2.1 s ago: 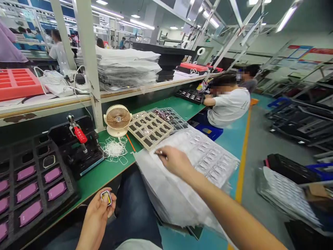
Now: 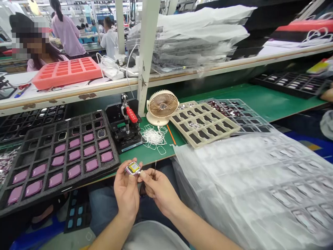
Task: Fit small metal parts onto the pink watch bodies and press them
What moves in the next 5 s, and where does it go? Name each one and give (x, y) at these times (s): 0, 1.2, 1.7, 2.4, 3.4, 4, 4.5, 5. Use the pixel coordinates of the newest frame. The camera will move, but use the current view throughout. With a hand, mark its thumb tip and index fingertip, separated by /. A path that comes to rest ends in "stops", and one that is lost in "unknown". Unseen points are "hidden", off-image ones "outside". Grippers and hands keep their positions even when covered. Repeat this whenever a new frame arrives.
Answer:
pink watch body: (134, 168) (140, 170) (138, 177) (132, 179) (135, 176) (142, 180) (144, 183) (157, 190)
black tweezers: (155, 169) (156, 174) (157, 153) (157, 187) (170, 148) (172, 149) (289, 188) (300, 196)
left hand: (132, 173)/(128, 164) (134, 172)/(133, 164) (140, 178)/(137, 166) (139, 175)/(139, 171) (135, 171)/(139, 164) (140, 175)/(142, 167) (142, 177)/(142, 171) (156, 185)/(155, 178)
right hand: (142, 172)/(143, 178) (142, 175)/(151, 183) (150, 152)/(149, 152) (142, 183)/(136, 180) (160, 142)/(159, 138) (163, 142)/(161, 141) (277, 181)/(262, 178) (290, 202)/(294, 204)

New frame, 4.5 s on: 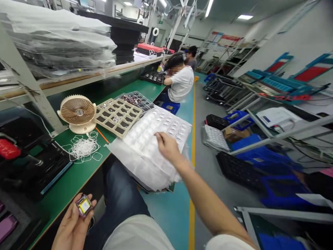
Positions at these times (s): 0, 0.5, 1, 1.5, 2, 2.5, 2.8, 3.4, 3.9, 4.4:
pink watch body: (84, 206) (99, 202) (100, 202) (63, 232) (61, 221) (58, 215) (64, 211) (65, 206) (66, 172) (62, 189)
black tweezers: (160, 138) (167, 137) (119, 176) (86, 191) (77, 196) (79, 200) (87, 205) (73, 186) (66, 172) (59, 158)
pink watch back cover: hidden hidden (106, 180) (69, 214) (61, 221) (57, 213) (63, 210) (64, 205) (65, 172) (62, 189)
red toggle press lever: (7, 149) (7, 149) (7, 149) (7, 149) (7, 149) (7, 149) (7, 149) (7, 149) (8, 140) outside
left hand: (77, 204)/(80, 194) (93, 199)/(95, 190) (99, 200)/(102, 186) (64, 232)/(71, 210) (68, 226)/(60, 212) (61, 219)/(61, 203) (59, 214)/(61, 205) (63, 212)/(70, 196) (66, 177)/(70, 168) (62, 190)/(66, 177)
right hand: (156, 137)/(152, 138) (166, 142)/(167, 142) (110, 177)/(110, 177) (78, 204)/(81, 206) (81, 216)/(68, 217) (82, 210)/(64, 215) (73, 214)/(72, 212) (63, 192)/(84, 195) (11, 151)/outside (38, 157)/(38, 155)

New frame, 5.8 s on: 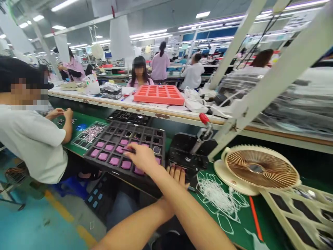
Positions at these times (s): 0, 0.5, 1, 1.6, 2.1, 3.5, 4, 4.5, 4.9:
black tweezers: hidden (144, 136) (210, 109) (175, 185) (168, 174) hidden hidden hidden hidden
red toggle press lever: (204, 119) (204, 119) (212, 113) (208, 154) stops
pink watch body: (125, 148) (115, 139) (115, 139) (115, 139) (113, 138) hidden hidden hidden hidden
black foam tray of pink watches: (126, 149) (126, 149) (126, 149) (127, 150) (125, 147) (141, 120) (140, 120) (139, 119) (135, 118)
black foam tray of dark watch faces: (130, 117) (130, 117) (130, 117) (130, 117) (130, 117) hidden hidden (138, 123) (134, 123)
right hand: (127, 154)/(128, 148) (142, 135)/(140, 131) (204, 115)/(202, 112) (173, 178)/(170, 178) (162, 168)/(161, 169) (155, 123)/(159, 124) unknown

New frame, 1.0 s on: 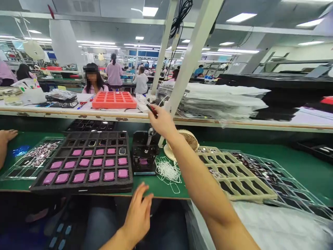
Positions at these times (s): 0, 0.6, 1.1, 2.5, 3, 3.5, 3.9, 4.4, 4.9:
black tweezers: (152, 110) (141, 177) (135, 169) hidden hidden hidden hidden hidden (138, 177)
red toggle press lever: (154, 113) (156, 144) stops
pink watch body: (77, 152) (77, 152) (74, 152) hidden hidden hidden hidden (74, 131) (72, 151)
black foam tray of pink watches: (88, 160) (93, 161) (91, 158) (104, 126) (103, 126) (102, 126) (97, 125) (88, 136) (90, 159)
black foam tray of dark watch faces: (91, 126) (91, 126) (91, 126) hidden hidden (101, 129) (96, 129) (84, 158) (85, 195)
left hand: (147, 205)/(155, 197) (37, 181)/(40, 183) (58, 175)/(54, 174) (85, 123)/(85, 125) unknown
right hand: (149, 115)/(148, 113) (138, 171)/(137, 172) (129, 166)/(128, 168) (118, 127)/(121, 127) unknown

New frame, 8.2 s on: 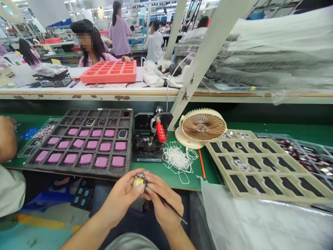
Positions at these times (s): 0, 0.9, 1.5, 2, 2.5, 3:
black tweezers: (166, 203) (200, 172) (275, 201) (265, 177) (257, 158) (158, 213)
pink watch body: (139, 183) (152, 205) (149, 205) (149, 200) (148, 194) (148, 188)
left hand: (142, 184)/(145, 172) (157, 205)/(157, 197) (153, 207)/(155, 198) unknown
right hand: (149, 191)/(148, 190) (189, 165)/(186, 165) (255, 189)/(242, 187) (250, 148)/(257, 148) (239, 161)/(240, 163) (157, 199)/(154, 197)

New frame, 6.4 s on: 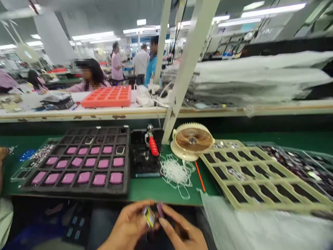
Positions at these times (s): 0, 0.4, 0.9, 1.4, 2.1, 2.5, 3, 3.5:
black tweezers: hidden (169, 245) (158, 241) (162, 231) (169, 223) (167, 206) hidden hidden
red toggle press lever: (153, 145) (153, 145) (153, 145) (153, 145) (153, 145) (153, 145) (157, 142) (146, 112)
pink watch body: (150, 217) (149, 215) (148, 209) (151, 216) (155, 225) (154, 207) (152, 180) (150, 196)
pink watch back cover: (160, 210) (150, 214) (148, 208) (151, 214) (155, 225) (154, 207) (152, 180) (150, 195)
left hand: (148, 221)/(152, 203) (149, 223)/(147, 201) (149, 213)/(147, 196) (147, 214)/(146, 205) (148, 218)/(155, 219) (148, 208)/(158, 203) (148, 180)/(155, 175) (145, 199)/(150, 189)
right hand: (160, 221)/(158, 209) (155, 228)/(152, 213) (156, 224)/(149, 209) (150, 222)/(150, 221) (159, 210)/(152, 234) (159, 193)/(160, 212) (156, 144)/(152, 134) (154, 171)/(146, 163)

